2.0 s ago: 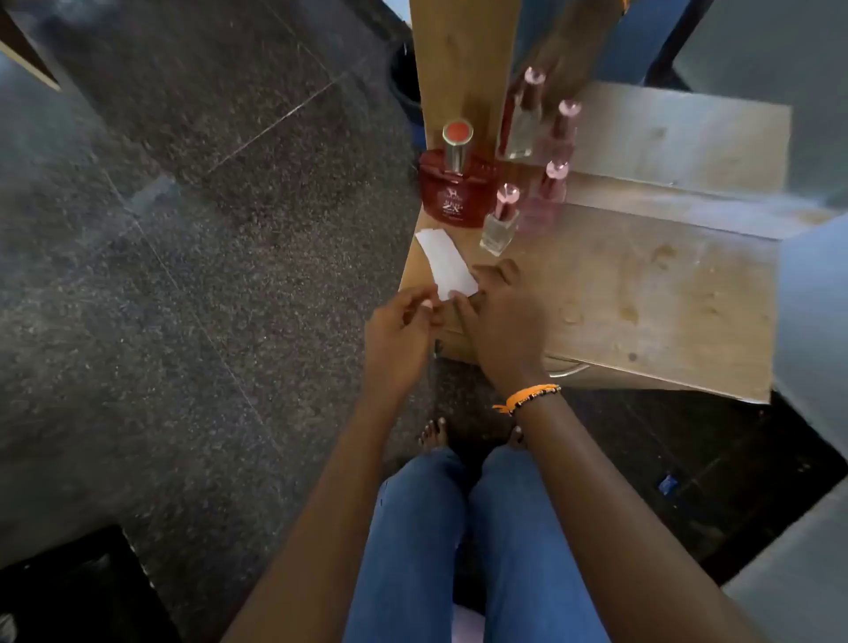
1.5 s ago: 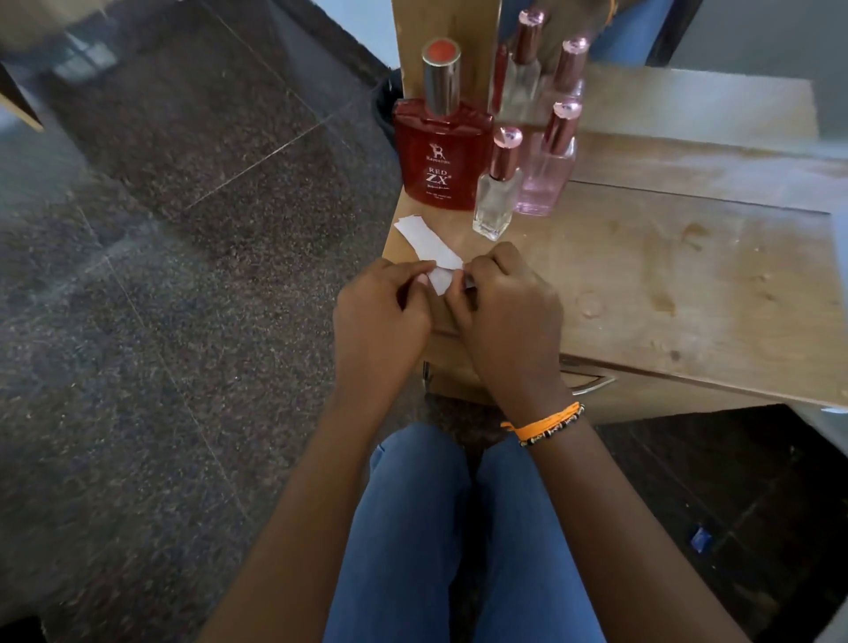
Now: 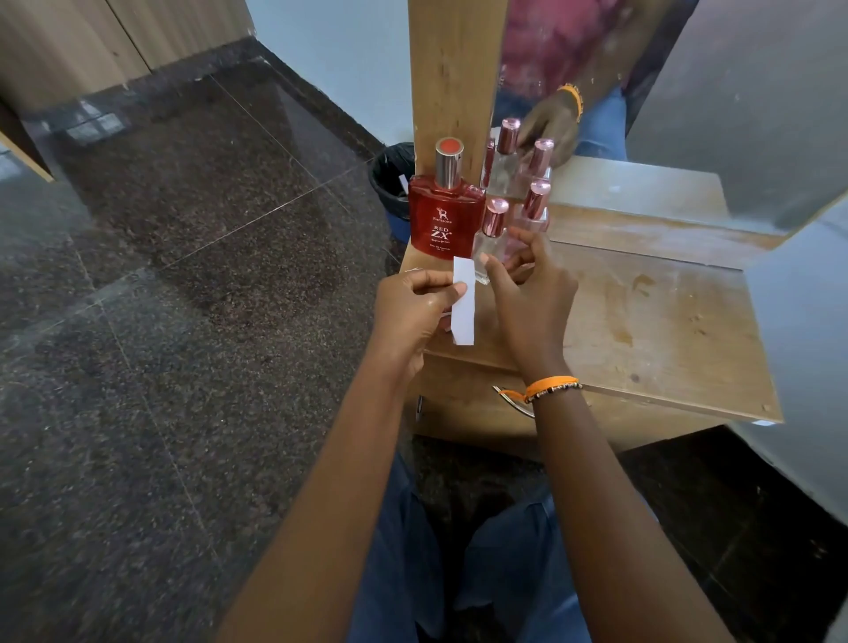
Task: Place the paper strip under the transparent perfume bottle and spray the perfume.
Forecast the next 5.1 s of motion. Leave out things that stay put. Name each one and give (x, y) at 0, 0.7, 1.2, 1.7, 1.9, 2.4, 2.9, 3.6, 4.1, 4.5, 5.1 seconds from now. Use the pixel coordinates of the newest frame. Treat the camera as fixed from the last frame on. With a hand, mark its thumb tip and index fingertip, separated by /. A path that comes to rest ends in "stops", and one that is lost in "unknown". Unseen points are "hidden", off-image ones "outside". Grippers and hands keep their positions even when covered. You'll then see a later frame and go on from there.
clear perfume bottle: (486, 251) (486, 251) (486, 251) (486, 252) (491, 263) (512, 313) (518, 326) (533, 341) (580, 346) (574, 356) (591, 352)
rose-gold cap of clear bottle: (494, 216) (494, 216) (494, 216) (496, 218) (502, 222) (532, 264) (544, 281) (588, 348) (635, 355) hidden hidden
white paper strip: (464, 301) (464, 297) (476, 310) (462, 295) (458, 298) (493, 301) (497, 305) (495, 381) (509, 348) (518, 359) (525, 353)
left hand: (465, 287)/(464, 282) (468, 274)/(469, 278) (475, 299)/(477, 292) (458, 290)/(451, 281) (452, 283)/(467, 273) (516, 319)/(507, 294) (521, 336)/(513, 306) (537, 348)/(538, 322) (515, 322)/(531, 314) (527, 338)/(535, 307) (537, 331)/(541, 322)
right hand: (485, 249)/(504, 230) (484, 264)/(487, 269) (476, 274)/(486, 266) (476, 251)/(502, 230) (484, 253)/(503, 249) (512, 298)/(519, 296) (554, 272)/(540, 244) (530, 326)/(565, 256) (578, 321)/(614, 268) (546, 359)/(551, 302) (567, 353)/(564, 302)

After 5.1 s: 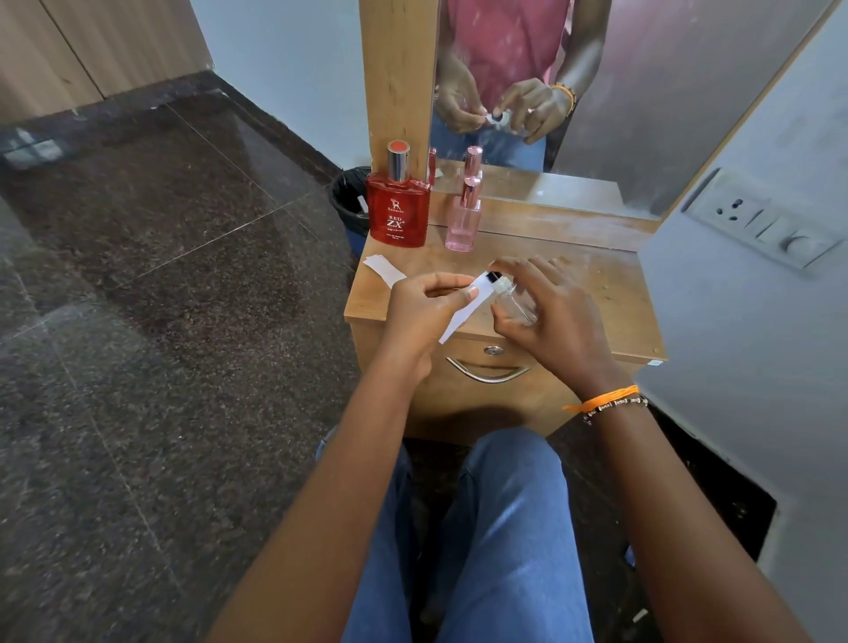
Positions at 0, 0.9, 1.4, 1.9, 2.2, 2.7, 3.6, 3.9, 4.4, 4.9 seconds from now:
clear perfume bottle: (515, 302) (518, 292) (524, 286) (556, 277) (546, 248) (520, 246) stops
rose-gold cap of clear bottle: hidden hidden hidden (588, 266) (577, 237) (548, 233) (529, 212) (527, 221) stops
white paper strip: (465, 308) (464, 305) (468, 303) (502, 292) (514, 274) (511, 279) (506, 288) stops
left hand: (473, 288)/(476, 280) (475, 287)/(473, 278) (476, 286)/(475, 275) (508, 274)/(492, 260) (498, 276)/(505, 273) (502, 273)/(502, 276) (518, 246)/(520, 217) stops
right hand: (498, 306)/(493, 265) (502, 294)/(493, 260) (502, 288)/(504, 251) (549, 251)/(578, 230) (540, 227)/(574, 208) (512, 232)/(539, 205) (524, 225)/(519, 200) (538, 221)/(524, 211) (526, 212)/(529, 212) (535, 212)/(529, 210)

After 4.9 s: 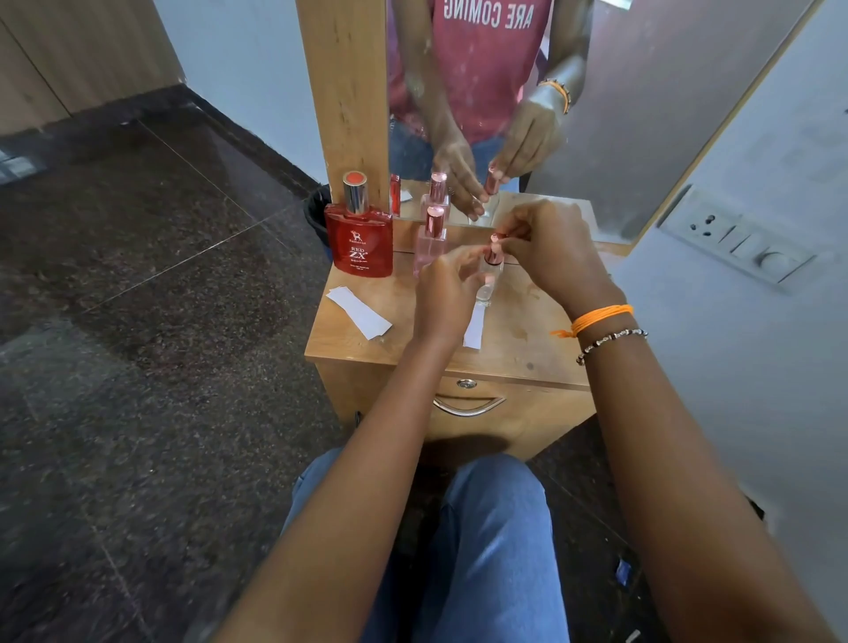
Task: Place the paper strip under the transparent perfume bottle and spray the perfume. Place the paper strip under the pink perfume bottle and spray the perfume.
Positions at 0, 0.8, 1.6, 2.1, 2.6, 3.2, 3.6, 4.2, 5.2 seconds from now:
pink perfume bottle: (429, 252) (429, 252) (429, 252) (429, 252) (429, 252) (429, 252) (429, 252) (429, 252) (427, 303)
rose-gold cap of pink bottle: (435, 221) (435, 221) (435, 221) (435, 221) (435, 221) (435, 221) (435, 221) (435, 221) (435, 260)
white paper strip: (359, 313) (359, 313) (361, 310) (379, 299) (382, 296) (379, 295) (384, 292) (397, 298) (400, 284)
white paper strip: hidden hidden hidden (375, 303) (378, 316) (373, 322) (375, 312) hidden hidden
left hand: (484, 277)/(483, 246) (479, 283)/(474, 236) (343, 326)/(360, 308) (345, 325)/(365, 303) (348, 325)/(366, 302) (348, 323)/(371, 299) (368, 297)/(379, 304) (396, 288)/(409, 289) (428, 309)/(420, 287)
right hand: (502, 241)/(496, 239) (489, 234)/(509, 241) (380, 319)/(394, 313) (394, 318)/(398, 312) (394, 303)/(402, 314) (398, 299)/(397, 308) (403, 302)/(408, 316) (448, 249)/(446, 239) (436, 278)/(428, 252)

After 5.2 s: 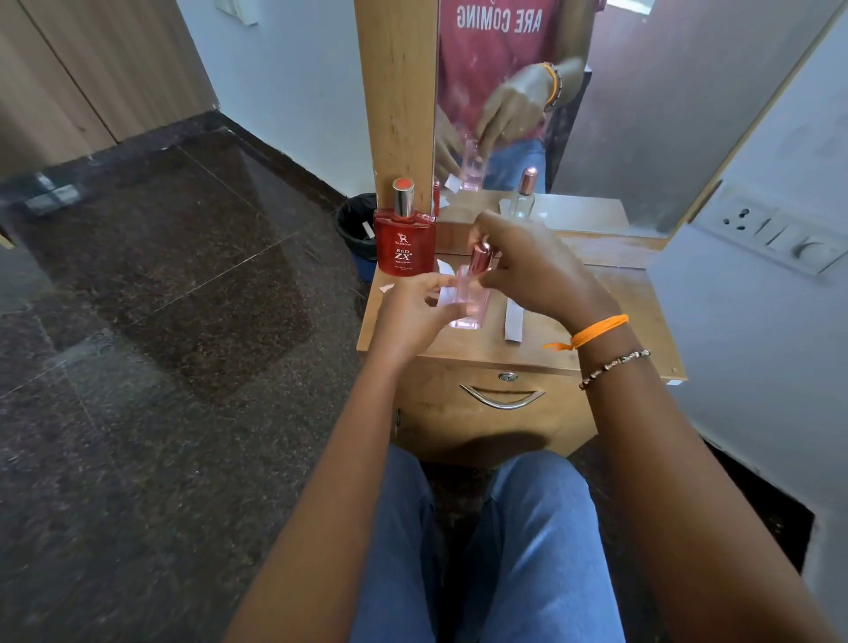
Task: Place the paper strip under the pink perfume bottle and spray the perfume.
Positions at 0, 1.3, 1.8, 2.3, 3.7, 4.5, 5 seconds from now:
pink perfume bottle: (470, 300) (478, 303) (509, 304) (518, 297) (502, 303) stops
rose-gold cap of pink bottle: (481, 257) (529, 286) (548, 284) hidden hidden hidden hidden
white paper strip: (447, 281) hidden (459, 303) (467, 300) (456, 315) stops
left hand: (474, 303)/(465, 284) (493, 298)/(494, 286) (465, 283)/(473, 264) (471, 287)/(462, 267) (469, 290)/(466, 293) (456, 297)/(458, 299) (461, 297)/(460, 299)
right hand: (482, 273)/(475, 249) (479, 287)/(485, 259) (492, 282)/(508, 247) (491, 297)/(503, 250) (471, 311)/(475, 269) (484, 309)/(478, 279) (478, 307)/(478, 277)

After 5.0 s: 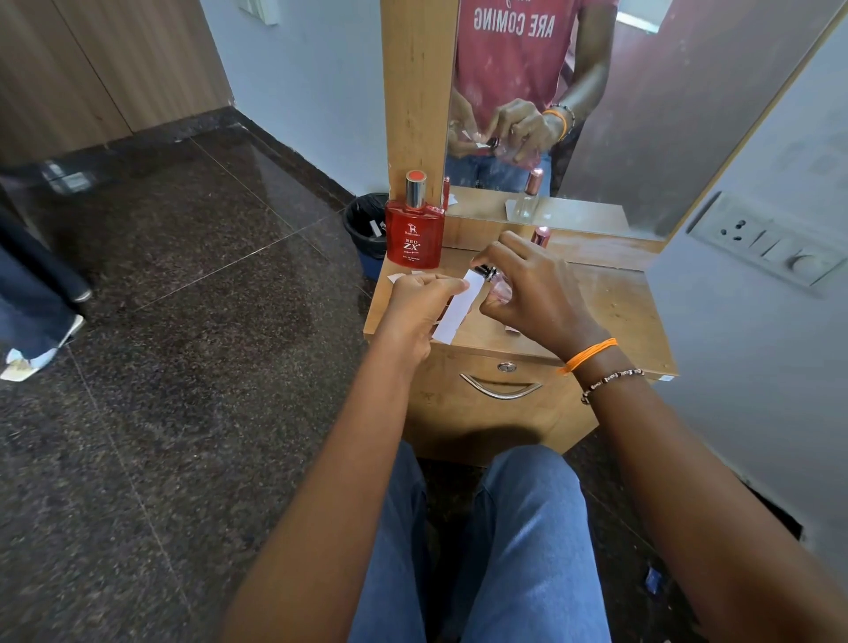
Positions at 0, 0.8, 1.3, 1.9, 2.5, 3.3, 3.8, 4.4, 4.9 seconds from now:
pink perfume bottle: (502, 288) (502, 289) (512, 305) (502, 301) (484, 300) (485, 303) (483, 297) (477, 296) (473, 295)
rose-gold cap of pink bottle: hidden hidden (537, 276) (536, 273) (524, 276) (528, 281) (526, 277) (520, 276) (514, 228)
white paper strip: (458, 306) (459, 307) (460, 315) (456, 323) (449, 320) (453, 315) (453, 310) hidden hidden
left hand: (466, 284)/(465, 285) (464, 284)/(463, 285) (456, 301)/(458, 290) (452, 303)/(451, 295) (446, 298)/(461, 291) (443, 303)/(456, 297) (470, 298)/(460, 282) (482, 302)/(477, 277) (478, 301)/(471, 275)
right hand: (482, 295)/(483, 266) (488, 296)/(486, 266) (494, 285)/(495, 252) (492, 278)/(510, 258) (478, 276)/(489, 265) (482, 281)/(492, 270) (485, 273)/(497, 268) (478, 272)/(480, 250) (501, 241)/(505, 216)

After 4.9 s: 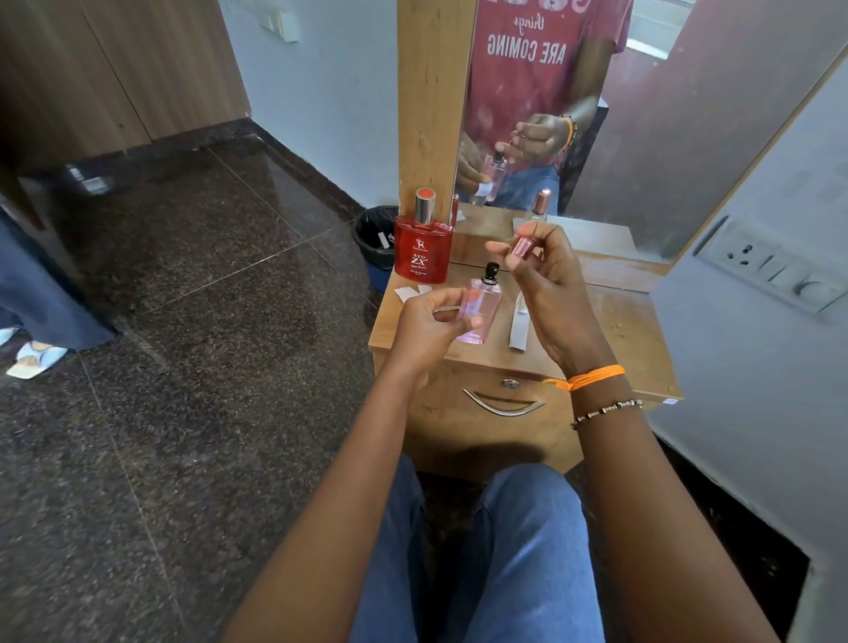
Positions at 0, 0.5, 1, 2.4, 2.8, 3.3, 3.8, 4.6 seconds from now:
pink perfume bottle: (478, 312) (475, 314) (478, 314) (479, 317) (482, 315) (481, 316) (513, 323) (601, 325)
rose-gold cap of pink bottle: (521, 248) (488, 276) (494, 278) (493, 279) (497, 277) (498, 274) (535, 282) (627, 292)
white paper strip: hidden hidden hidden hidden hidden hidden (490, 315) (561, 339)
left hand: (482, 318)/(477, 292) (477, 321)/(472, 293) (480, 323)/(477, 293) (481, 322)/(476, 296) (483, 323)/(478, 294) (485, 321)/(482, 293) (493, 321)/(504, 297) (554, 335)/(551, 330)
right hand: (507, 260)/(512, 235) (504, 278)/(482, 251) (493, 278)/(494, 269) (485, 275)/(496, 270) (486, 281)/(497, 271) (482, 286)/(496, 265) (522, 320)/(522, 289) (603, 325)/(611, 304)

